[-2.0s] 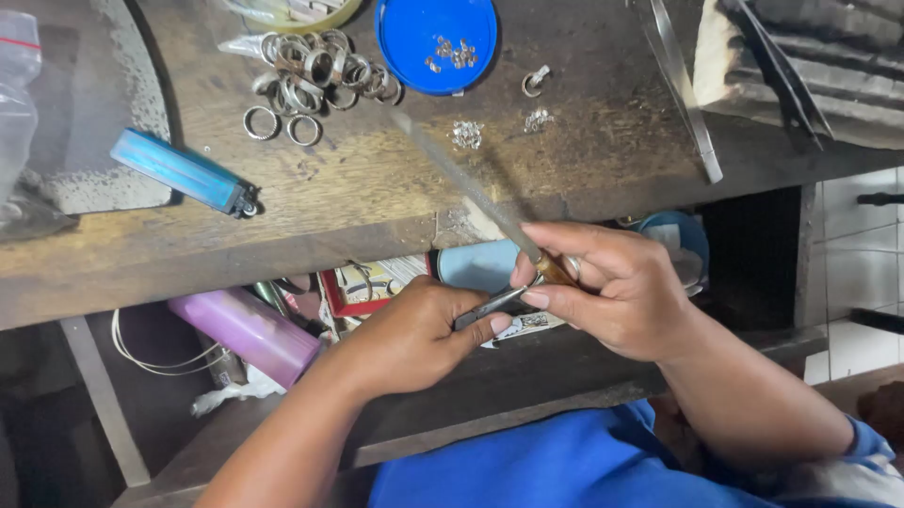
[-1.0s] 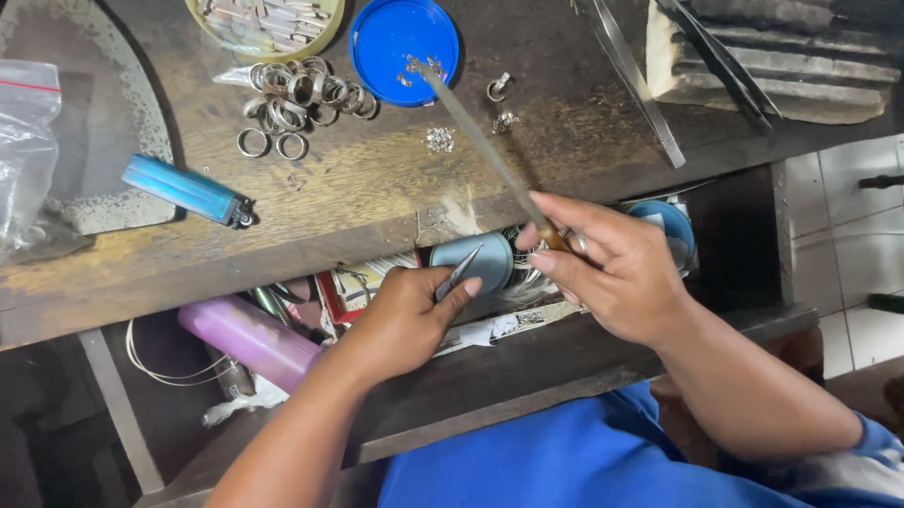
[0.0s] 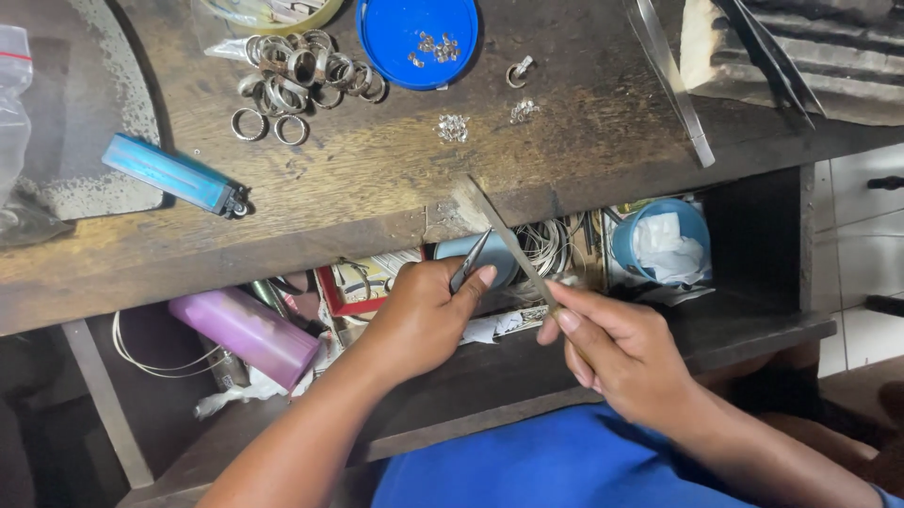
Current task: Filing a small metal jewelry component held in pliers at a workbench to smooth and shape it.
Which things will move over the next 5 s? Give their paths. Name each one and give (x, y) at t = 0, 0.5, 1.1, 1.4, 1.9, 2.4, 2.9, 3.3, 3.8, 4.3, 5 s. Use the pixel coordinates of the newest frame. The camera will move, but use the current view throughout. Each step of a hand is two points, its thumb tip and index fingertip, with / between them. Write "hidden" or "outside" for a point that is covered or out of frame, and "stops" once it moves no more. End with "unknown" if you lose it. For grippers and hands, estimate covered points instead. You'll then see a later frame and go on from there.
metal file with wooden handle: (534, 275) (526, 266) (502, 234) (549, 287) (538, 278) (533, 276) (528, 184) (501, 211) (506, 212) (506, 202) (533, 277)
needle-nose pliers: (463, 268) (463, 266) (462, 272) (463, 267) (462, 266) (462, 267) (462, 290) (480, 319) (479, 323) (476, 310) (459, 267)
tiny metal jewelry component: (492, 229) (491, 227) (490, 230) (492, 226) (491, 226) (489, 227) (502, 259) (527, 298) (526, 303) (523, 285) (491, 229)
left hand: (491, 271)/(461, 305) (491, 272)/(469, 305) (483, 268)/(467, 313) (480, 274)/(468, 316) (490, 272)/(460, 307) (481, 274)/(473, 314) (491, 291)/(463, 328) (503, 334)/(465, 349) (505, 340)/(466, 354) (501, 324)/(464, 345) (485, 269)/(446, 305)
right hand: (566, 322)/(544, 281) (563, 317)/(540, 275) (545, 280)/(520, 247) (588, 330)/(564, 299) (577, 330)/(556, 289) (570, 324)/(547, 297) (564, 263)/(553, 215) (531, 307)/(529, 242) (529, 307)/(532, 241) (528, 294)/(530, 229) (573, 329)/(549, 288)

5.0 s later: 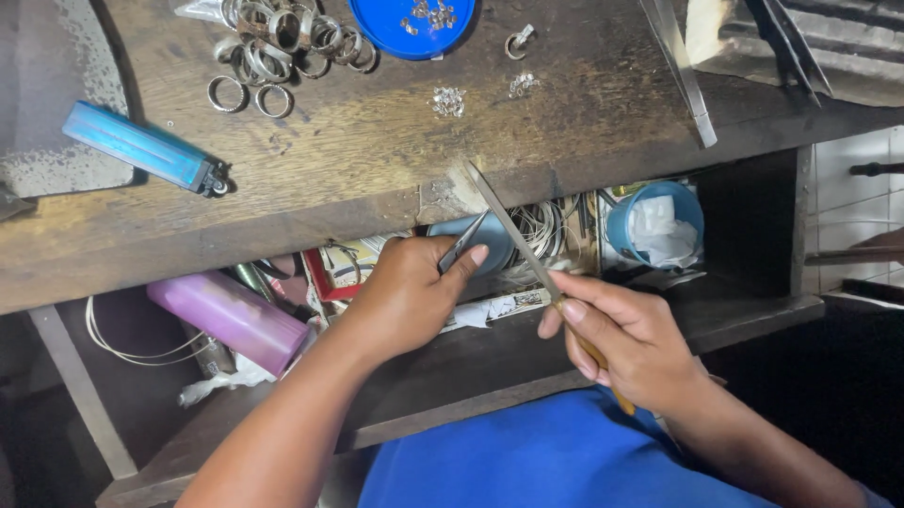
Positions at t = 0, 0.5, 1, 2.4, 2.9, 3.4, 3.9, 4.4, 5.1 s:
metal file with wooden handle: (533, 260) (529, 255) (529, 254) (490, 168) (495, 166) (498, 160) (527, 194) (514, 232) (507, 172)
needle-nose pliers: (455, 250) (456, 250) (456, 251) (469, 285) (470, 292) (470, 294) (453, 255) stops
tiny metal jewelry component: (489, 210) (489, 211) (489, 211) (518, 256) (517, 262) (517, 261) (486, 214) (488, 210) (492, 216)
left hand: (482, 251)/(442, 288) (473, 251)/(446, 296) (474, 249)/(447, 295) (497, 290)/(454, 318) (504, 305)/(458, 329) (501, 311)/(460, 329) (480, 258)/(439, 294) (474, 252)/(451, 295) (478, 261)/(446, 302)
right hand: (572, 313)/(549, 271) (566, 301)/(543, 269) (563, 299)/(542, 268) (522, 272)/(525, 200) (524, 267)/(540, 202) (525, 258)/(534, 194) (564, 267)/(553, 213) (557, 276)/(530, 244) (555, 242)/(536, 198)

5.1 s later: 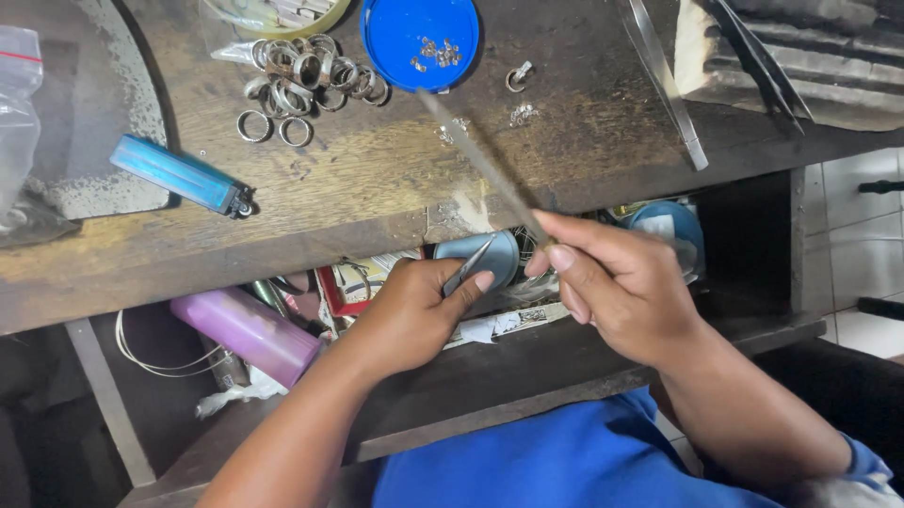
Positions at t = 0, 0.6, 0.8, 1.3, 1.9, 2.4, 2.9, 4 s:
metal file with wooden handle: (508, 193) (511, 183) (511, 185) (503, 187) (542, 258) (504, 238) (519, 185) (576, 56)
needle-nose pliers: (460, 272) (477, 313) (476, 312) (476, 309) (461, 269) (461, 267) (484, 299) (470, 299)
tiny metal jewelry component: (496, 234) (524, 283) (526, 282) (519, 281) (491, 231) (488, 231) (529, 275) hidden
left hand: (482, 276)/(452, 316) (508, 320)/(471, 349) (507, 319)/(470, 348) (506, 311)/(470, 344) (480, 270)/(462, 304) (481, 270)/(458, 301) (483, 313)/(466, 311) (499, 300)/(463, 331)
right hand: (554, 258)/(535, 217) (536, 287)/(535, 215) (538, 286)/(536, 215) (533, 284)/(532, 217) (578, 309)/(557, 273) (546, 290)/(524, 246) (536, 284)/(543, 207) (581, 144)/(564, 79)

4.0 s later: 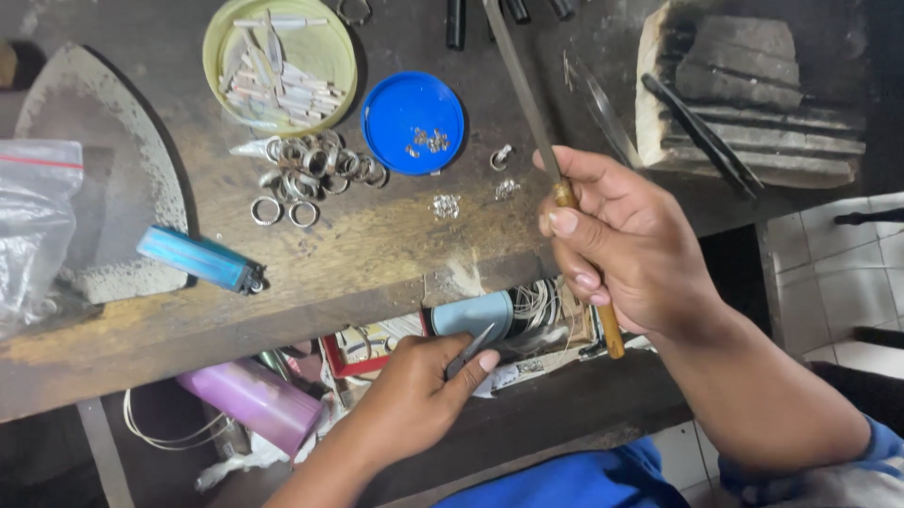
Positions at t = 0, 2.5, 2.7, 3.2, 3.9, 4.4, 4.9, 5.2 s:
metal file with wooden handle: (545, 147) (505, 97) (520, 122) (506, 148) (482, 160) (545, 132) (491, 207) (485, 218)
needle-nose pliers: (465, 356) (469, 365) (469, 366) (471, 372) (468, 377) (468, 368) (459, 348) (460, 347)
left hand: (492, 356)/(460, 387) (493, 362)/(481, 367) (497, 364)/(495, 355) (502, 365)/(507, 343) (497, 368)/(494, 362) (496, 362)/(468, 383) (484, 347)/(473, 352) (482, 346)/(470, 350)
right hand: (554, 220)/(537, 163) (527, 185)/(525, 131) (536, 193)/(531, 150) (547, 198)/(530, 159) (518, 204)/(513, 163) (535, 215)/(529, 158) (496, 291)/(473, 225) (489, 300)/(466, 235)

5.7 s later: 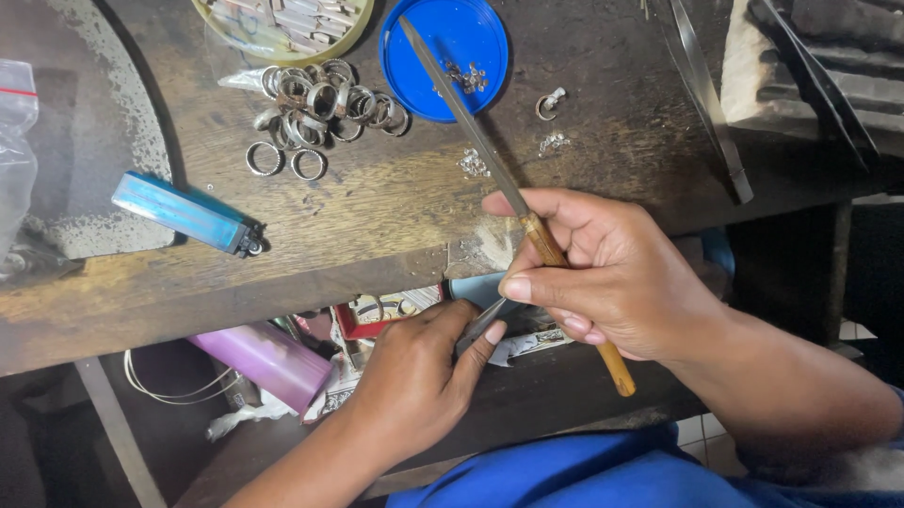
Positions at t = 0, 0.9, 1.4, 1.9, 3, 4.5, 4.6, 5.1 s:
metal file with wooden handle: (507, 185) (489, 199) (487, 197) (486, 196) (579, 328) (579, 293) (578, 319) (565, 311)
needle-nose pliers: (475, 327) (467, 334) (467, 336) (467, 336) (480, 302) stops
tiny metal jewelry component: (501, 295) (498, 298) (498, 300) (497, 300) (511, 263) stops
left hand: (499, 330)/(480, 334) (495, 334)/(459, 363) (494, 334)/(458, 368) (495, 336)/(461, 366) (505, 301)/(487, 327) (494, 296)/(474, 324) (495, 296)/(473, 320) (494, 296)/(476, 317)
right hand: (507, 288)/(484, 205) (506, 303)/(477, 224) (504, 303)/(479, 225) (504, 305)/(479, 224) (620, 376)/(591, 329) (627, 352)/(604, 308) (626, 368)/(603, 326) (613, 356)/(586, 317)

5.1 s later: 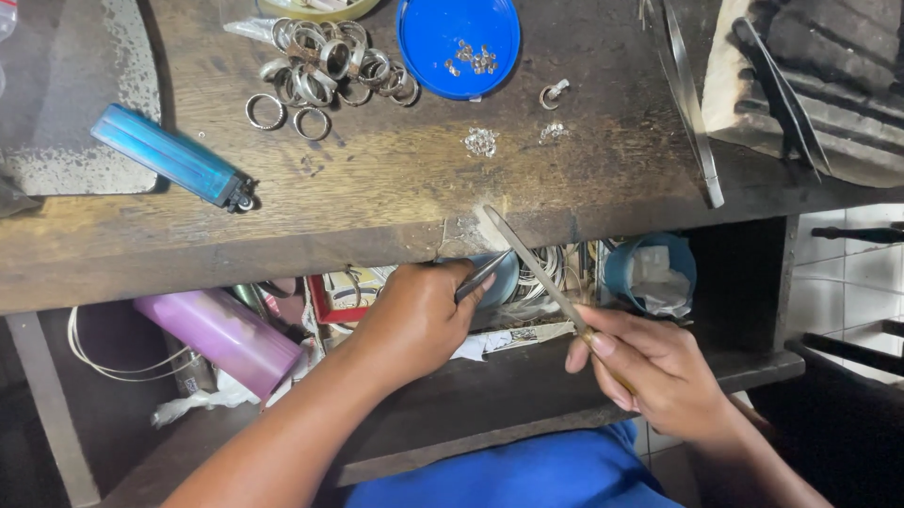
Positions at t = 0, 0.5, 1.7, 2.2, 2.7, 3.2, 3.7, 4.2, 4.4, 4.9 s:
metal file with wooden handle: (557, 296) (552, 298) (522, 224) (516, 214) (558, 329) (540, 302) (533, 292) (528, 281) (537, 240) (522, 262)
needle-nose pliers: (473, 281) (472, 285) (483, 328) (482, 316) (474, 288) stops
tiny metal jewelry component: (511, 250) (508, 252) (530, 306) (528, 291) (505, 250) stops
left hand: (487, 281)/(466, 303) (489, 283)/(466, 310) (516, 338)/(467, 357) (510, 322)/(472, 345) (502, 290)/(492, 314) (502, 288)/(488, 323) (501, 290)/(483, 325) (499, 290)/(484, 324) (499, 289)/(488, 320) (499, 288)/(480, 324)
right hand: (599, 342)/(578, 301) (589, 344)/(569, 303) (540, 302)/(564, 257) (540, 287)/(562, 238) (587, 372)/(565, 329) (569, 356)/(553, 310) (559, 348)/(546, 301) (552, 336)/(545, 290) (564, 318)/(557, 270) (553, 324)/(538, 278)

